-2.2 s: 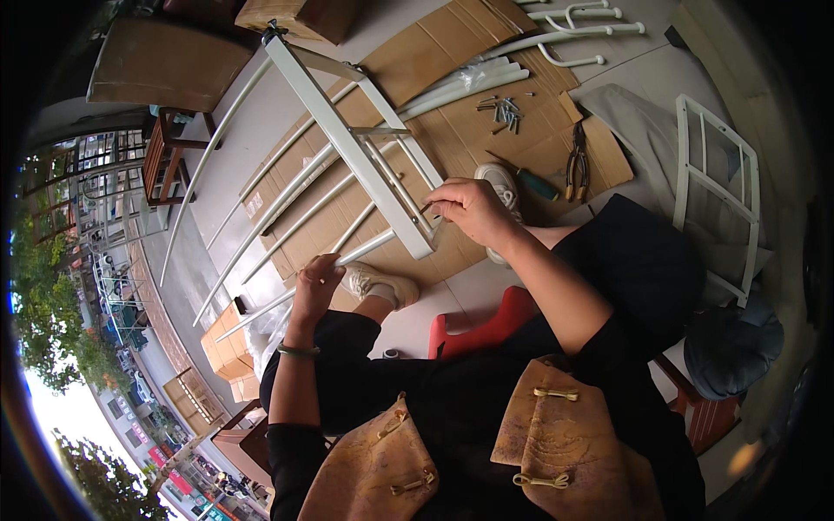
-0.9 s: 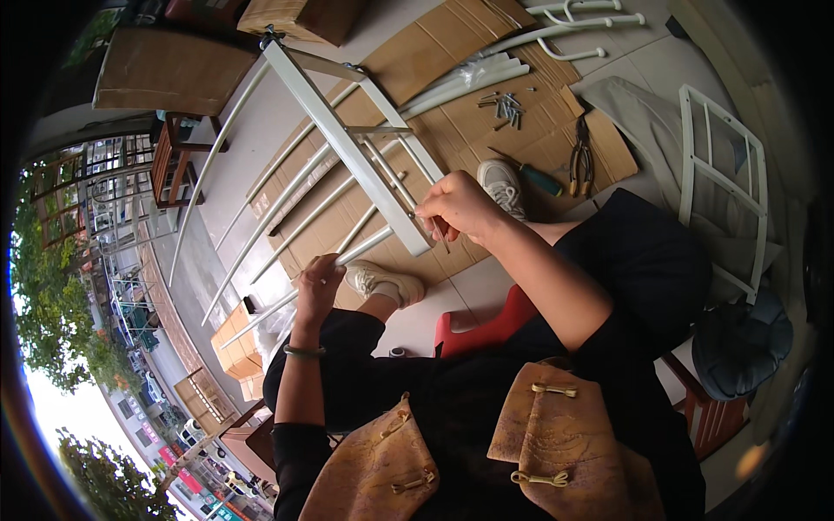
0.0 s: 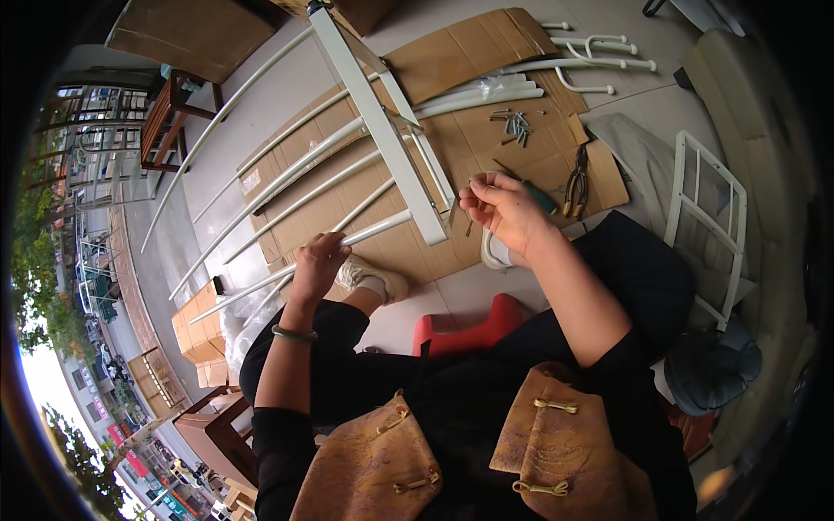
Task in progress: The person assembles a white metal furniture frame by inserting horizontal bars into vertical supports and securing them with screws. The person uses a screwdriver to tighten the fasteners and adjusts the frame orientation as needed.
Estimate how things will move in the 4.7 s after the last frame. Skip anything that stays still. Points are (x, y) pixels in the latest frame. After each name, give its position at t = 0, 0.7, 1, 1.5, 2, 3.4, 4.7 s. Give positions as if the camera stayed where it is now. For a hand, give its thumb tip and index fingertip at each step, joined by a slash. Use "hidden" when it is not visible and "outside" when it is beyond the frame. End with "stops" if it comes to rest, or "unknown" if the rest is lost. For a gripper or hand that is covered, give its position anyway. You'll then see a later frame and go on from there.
metal hex key: (470, 219) (451, 211) (443, 204) (441, 201) (443, 210) (452, 195) (456, 197)
left hand: (348, 249)/(344, 239) (348, 249)/(343, 237) (349, 250)/(344, 239) (349, 251)/(345, 241) (349, 249)/(344, 239) (359, 245)/(354, 238) (378, 230)/(375, 230)
right hand: (474, 184)/(471, 181) (454, 202)/(450, 197) (448, 205)/(444, 194) (451, 202)/(443, 193) (440, 200)/(441, 209) (448, 194)/(449, 180) (456, 183)/(457, 192)

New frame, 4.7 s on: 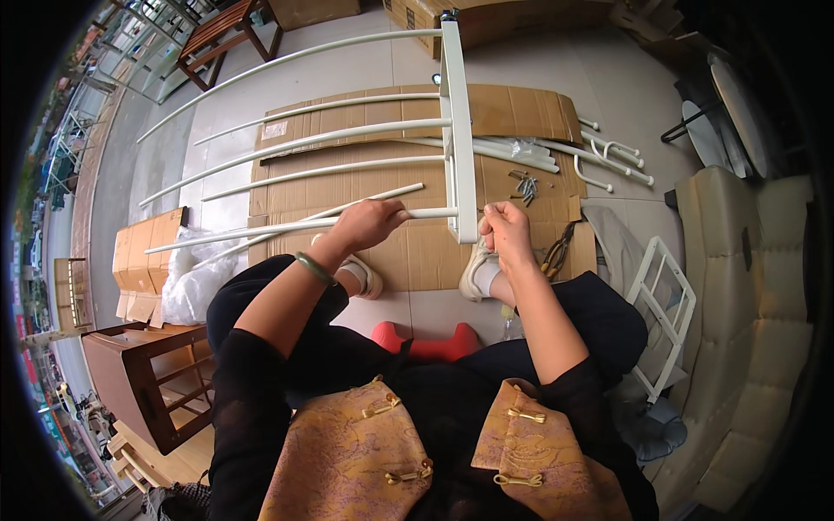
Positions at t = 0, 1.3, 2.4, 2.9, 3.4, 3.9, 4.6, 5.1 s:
metal hex key: (482, 216) (481, 213) (485, 206) (488, 194) (549, 158) (504, 118) (486, 114) (487, 122)
left hand: (408, 216)/(399, 217) (447, 211)/(434, 215) (450, 212)/(436, 214) (453, 206)/(438, 208) (444, 166)/(434, 158) (438, 132)/(420, 136) (434, 135)/(407, 139) (435, 137)/(409, 142)
right hand: (488, 205)/(484, 213) (485, 209)/(485, 216) (485, 187)/(484, 204) (484, 173)/(486, 195) (543, 165)/(547, 176) (492, 127)/(488, 135) (477, 126)/(481, 131) (476, 130)/(479, 138)

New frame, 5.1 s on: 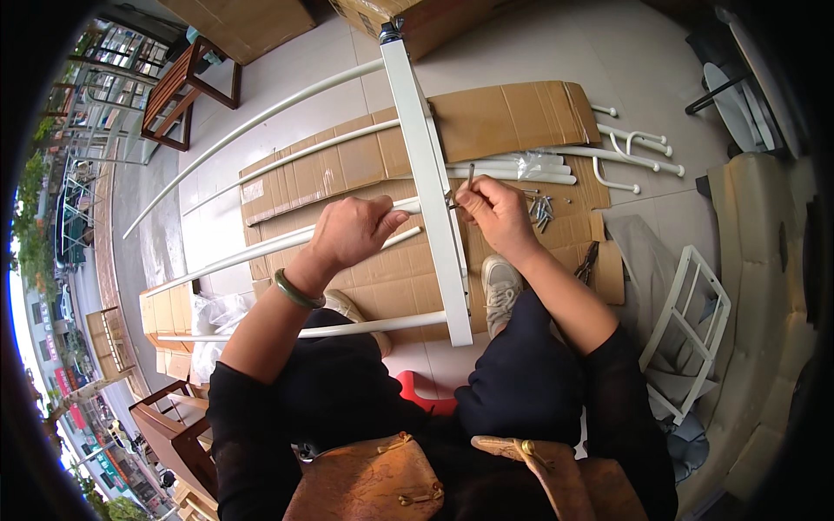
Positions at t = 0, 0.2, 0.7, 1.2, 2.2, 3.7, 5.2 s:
metal hex key: (470, 178) (473, 180) (463, 204) (463, 201) (473, 168) (456, 204) (455, 200)
right hand: (457, 195)/(463, 201) (476, 199)/(469, 201) (483, 201)/(485, 209) (477, 195)/(481, 213) (464, 182)/(463, 196) (460, 202)/(466, 197) (457, 181)/(464, 191)

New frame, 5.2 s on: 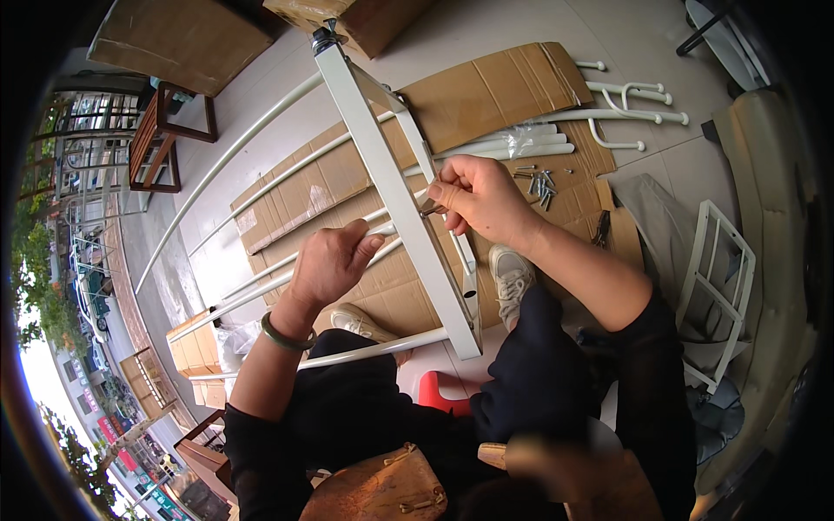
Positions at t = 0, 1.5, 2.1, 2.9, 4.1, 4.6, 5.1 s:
metal hex key: (431, 208) (428, 180) (448, 244) (434, 206) (438, 174) (466, 119) (393, 16)
left hand: (382, 238)/(357, 247) (383, 238)/(356, 248) (382, 234)/(359, 249) (384, 227)/(359, 248) (375, 222)/(361, 226) (324, 93)/(310, 95) (324, 92)/(306, 99)
right hand: (430, 187)/(440, 196) (429, 211)/(443, 206) (444, 215)/(437, 207) (458, 218)/(445, 208) (437, 193)/(440, 198) (466, 131)/(461, 141) (384, 23)/(376, 35)

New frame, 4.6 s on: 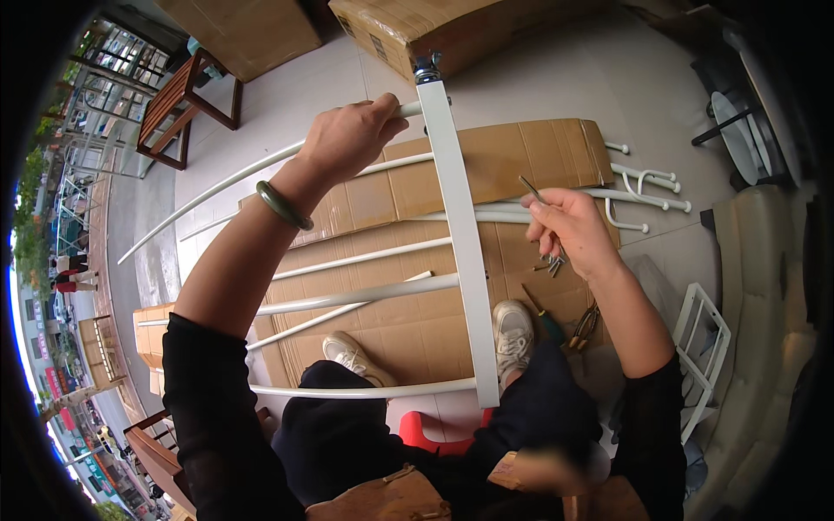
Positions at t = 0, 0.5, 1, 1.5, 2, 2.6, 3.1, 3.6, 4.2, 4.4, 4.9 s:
metal hex key: (532, 190) (494, 71) (476, 61) (468, 67) (458, 61) (454, 65) (450, 97) (456, 96) (451, 99) (453, 96) (544, 201)
left hand: (403, 123)/(384, 119) (401, 121)/(378, 121) (399, 123)/(375, 122) (398, 123)/(374, 122) (398, 122)/(374, 122) (399, 121)/(375, 122) (403, 120)/(374, 127) (402, 116)/(373, 124) (406, 114)/(376, 124) (406, 112)/(376, 123) (384, 149)/(376, 122)
right hand: (531, 203)/(520, 208) (485, 75)/(471, 83) (467, 77)/(456, 80) (460, 87)/(458, 93) (453, 85)/(465, 99) (451, 92)/(458, 103) (461, 106)/(460, 105) (469, 97)/(462, 91) (445, 81)/(451, 91) (449, 80)/(456, 89) (541, 211)/(535, 207)

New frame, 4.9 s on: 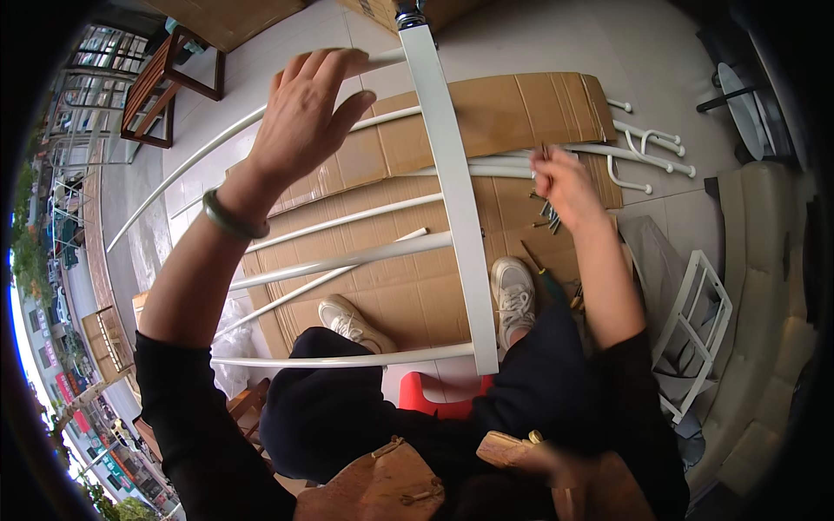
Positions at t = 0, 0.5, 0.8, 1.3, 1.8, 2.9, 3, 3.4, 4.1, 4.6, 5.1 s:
white metal frame with long poles: (467, 237) (459, 240) (459, 240) (456, 238) (486, 203) (433, 191) (449, 168) (443, 200) (470, 216) (515, 194) (500, 147)
metal hex key: (543, 154) (553, 270) (529, 461) hidden hidden hidden hidden hidden hidden hidden hidden
left hand: (366, 98)/(357, 71) (261, 389)/(267, 385) (279, 401)/(280, 396) (336, 338)/(330, 318) (332, 361)/(331, 338) (419, 324)/(411, 299) (431, 318)/(423, 299) (264, 251)/(316, 209) (449, 359)/(427, 345) (493, 381)/(452, 373) (513, 378)/(506, 370)
right hand: (541, 164)/(535, 160) (644, 281)/(626, 276) (541, 478)/(534, 442) (546, 330)/(531, 308) (491, 343)/(488, 324) (450, 294)/(428, 263) (430, 352)/(419, 319) (387, 350)/(408, 330) (215, 493)/(291, 321) (544, 59)/(514, 90) (509, 150)/(515, 143)

